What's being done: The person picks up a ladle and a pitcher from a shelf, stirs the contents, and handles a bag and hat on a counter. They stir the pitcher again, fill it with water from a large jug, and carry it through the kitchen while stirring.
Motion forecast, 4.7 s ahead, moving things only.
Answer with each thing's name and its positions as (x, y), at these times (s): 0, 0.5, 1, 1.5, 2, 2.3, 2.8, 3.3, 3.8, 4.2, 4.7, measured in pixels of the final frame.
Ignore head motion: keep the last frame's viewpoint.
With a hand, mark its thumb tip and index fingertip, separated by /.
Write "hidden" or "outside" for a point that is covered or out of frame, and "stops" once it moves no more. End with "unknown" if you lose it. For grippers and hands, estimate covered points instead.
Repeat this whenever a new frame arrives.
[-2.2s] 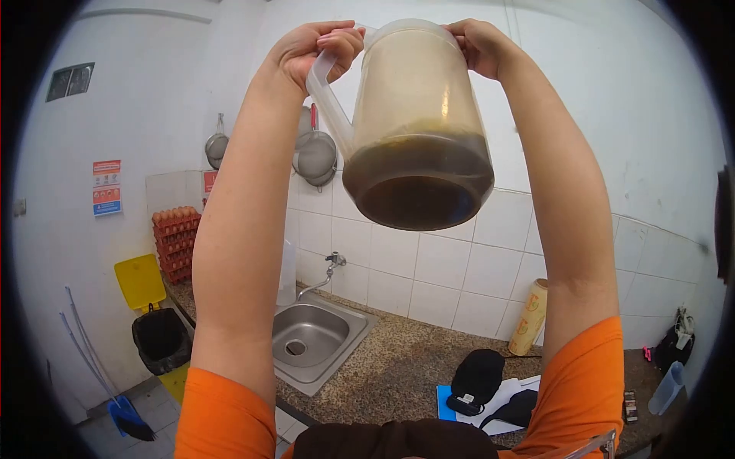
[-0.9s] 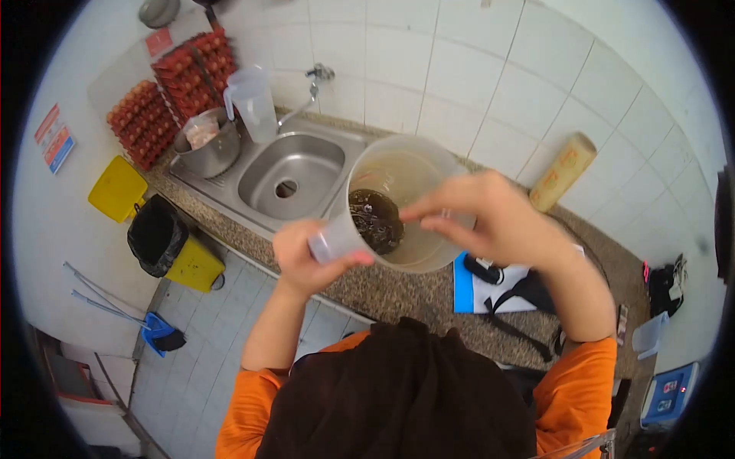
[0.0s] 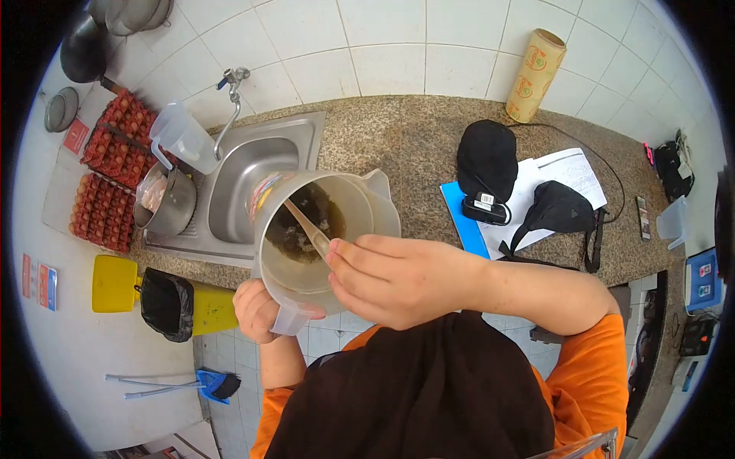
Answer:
translucent plastic pitcher with brown liquid: (322, 235) (349, 248) (344, 237) (332, 232) (345, 244) (363, 254) (402, 253) (390, 252) (389, 249) (391, 246) (380, 244)
metal ladle with gray handle: (310, 229) (370, 235) (387, 240) (343, 235) (344, 235) (374, 246) (416, 228) (400, 246) (383, 227) (375, 231) (377, 231)
left hand: (319, 304)/(280, 298) (337, 293)/(325, 298) (361, 289)/(334, 276) (375, 319)/(346, 285) (362, 273)/(346, 227) (339, 244)/(340, 227) (376, 256)/(360, 236) (356, 243)/(354, 227) (351, 239)/(362, 225) (338, 239)/(360, 225) (362, 254)/(339, 241)
right hand: (363, 295)/(347, 275) (394, 235)/(385, 223) (447, 245)/(437, 233) (366, 279)/(351, 254) (362, 272)/(356, 253) (391, 294)/(381, 262) (390, 254)/(392, 233) (402, 295)/(383, 277) (385, 261)/(376, 242) (382, 266)/(366, 257) (391, 281)/(370, 261)

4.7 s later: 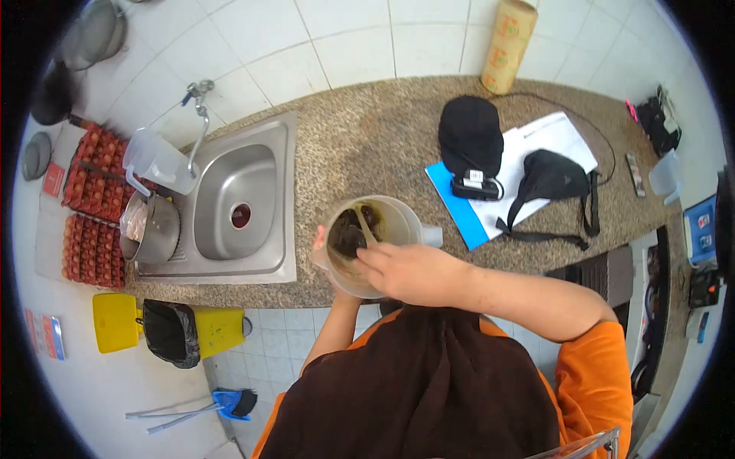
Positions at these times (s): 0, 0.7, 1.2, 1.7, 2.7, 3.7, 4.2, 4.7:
translucent plastic pitcher with brown liquid: (370, 243) (384, 240) (349, 196) (326, 192) (339, 211) stops
metal ladle with gray handle: (365, 228) (395, 241) (365, 215) (318, 220) (460, 258) hidden hidden hidden
large blue water jug with water: (643, 300) (643, 300) (643, 300) (643, 300) (643, 300) (643, 300) (643, 300) (585, 265)
large empty blue water jug: hidden hidden hidden hidden (588, 295) (512, 245) (481, 249) (434, 254)
large empty pale blue water jug: hidden hidden hidden hidden (555, 310) (487, 257) (439, 260) (422, 274)
left hand: (354, 253)/(328, 243) (398, 255)/(346, 235) (375, 238)/(309, 207) (361, 230)/(301, 206) (538, 342)/(545, 328) (492, 265)/(491, 247) (439, 268)/(437, 254) (423, 279)/(421, 273)
right hand: (388, 279)/(362, 261) (416, 221)/(401, 227) (425, 252)/(409, 239) (356, 256)/(340, 235) (541, 409)/(533, 407) (535, 230)/(540, 221) (491, 251)/(504, 235) (532, 227)/(542, 218)

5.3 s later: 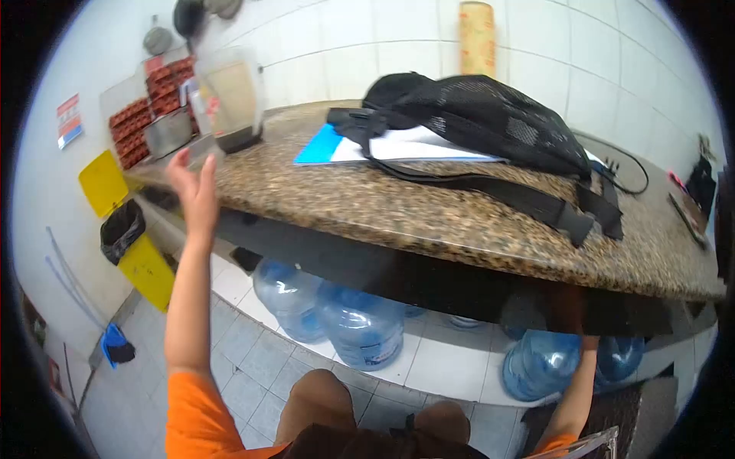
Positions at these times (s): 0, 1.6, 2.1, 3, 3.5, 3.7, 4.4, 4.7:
translucent plastic pitcher with brown liquid: (230, 106) (125, 265) (204, 451) (236, 401) (241, 393) (245, 386) (242, 384) (242, 378)
metal ladle with gray handle: hidden hidden (174, 395) (241, 362) (239, 346) (249, 342) (243, 339) (243, 338)
large blue water jug with water: (542, 365) (438, 346) (437, 342) (440, 341) (437, 342) (435, 342) (441, 343) (442, 344)
right hand: (576, 317)/(591, 307) (463, 324)/(462, 307) (450, 316)/(453, 299) (467, 301)/(471, 286) (462, 307)/(462, 291) (467, 312)/(465, 294) (477, 312)/(473, 300) (492, 309)/(490, 296)

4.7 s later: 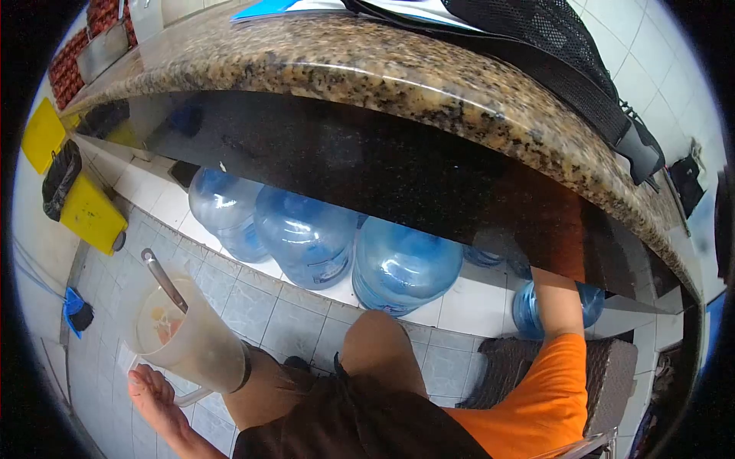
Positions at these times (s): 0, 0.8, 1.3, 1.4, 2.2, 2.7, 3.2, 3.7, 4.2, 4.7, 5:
translucent plastic pitcher with brown liquid: (181, 327) (175, 359) (164, 363) (166, 356) (241, 328) (249, 348) (260, 349) (276, 343) (268, 347) stops
metal ladle with gray handle: (165, 282) (151, 317) (158, 337) (162, 333) (240, 321) (243, 338) (250, 340) (267, 334) (257, 338) (259, 339) (246, 348)
large blue water jug with water: (407, 266) (394, 260) (380, 280) (375, 284) (314, 301) (308, 317) (318, 318) (332, 313) (336, 310) stops
left hand: (125, 367)/(149, 386) (133, 411)/(157, 414) (138, 419)/(159, 420) (139, 413)/(159, 411) (224, 353)/(227, 357) (238, 370)/(241, 371) (252, 371)/(252, 367) (264, 365)/(264, 363) (257, 366)/(259, 367) stops
right hand: (465, 231)/(463, 214) (429, 234)/(426, 214) (380, 286)/(384, 263) (366, 292)/(372, 272) (276, 314)/(270, 294) (262, 354)/(255, 338) (268, 352)/(260, 336) (278, 349)/(270, 332) (278, 349)/(270, 331) (250, 341)/(241, 325) (256, 358)/(249, 354)

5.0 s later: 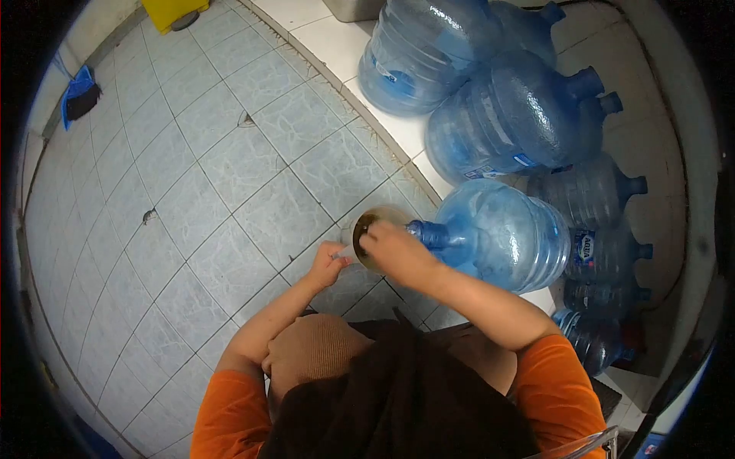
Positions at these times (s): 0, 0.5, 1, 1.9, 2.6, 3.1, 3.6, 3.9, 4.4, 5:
metal ladle with gray handle: (366, 229) (370, 242) (369, 241) (367, 243) (372, 251) (371, 244) (367, 244) (374, 249) (368, 249) (367, 248)
right hand: (376, 253)/(366, 241) (385, 270)/(373, 253) (376, 261)/(367, 247) (379, 268)/(372, 255) (381, 264)/(373, 256) (382, 257)/(375, 246) (375, 245)/(369, 234) (376, 270)/(369, 258) (379, 259)/(372, 252) (386, 242)/(380, 231)

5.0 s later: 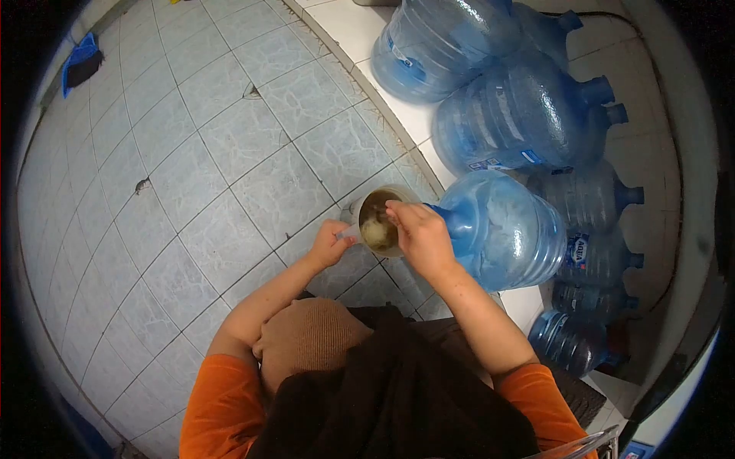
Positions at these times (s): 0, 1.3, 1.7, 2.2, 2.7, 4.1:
translucent plastic pitcher with brown liquid: (386, 220) (386, 222) (386, 221) (387, 221) (389, 222) (409, 221)
metal ladle with gray handle: (377, 227) hidden (405, 205) (407, 204) (406, 207) (433, 209)
large blue water jug with water: (497, 229) (503, 230) (505, 230) (503, 230) (500, 231) (529, 235)
left hand: (354, 240)/(347, 242) (353, 240)/(348, 242) (353, 239)/(346, 241) (353, 239)/(345, 243) (357, 243)/(354, 244) (379, 244)/(371, 246)
right hand: (397, 222)/(391, 210) (425, 238)/(429, 202) (425, 235)/(430, 203) (421, 234)/(427, 205) (422, 240)/(428, 213) (489, 241)/(496, 212)

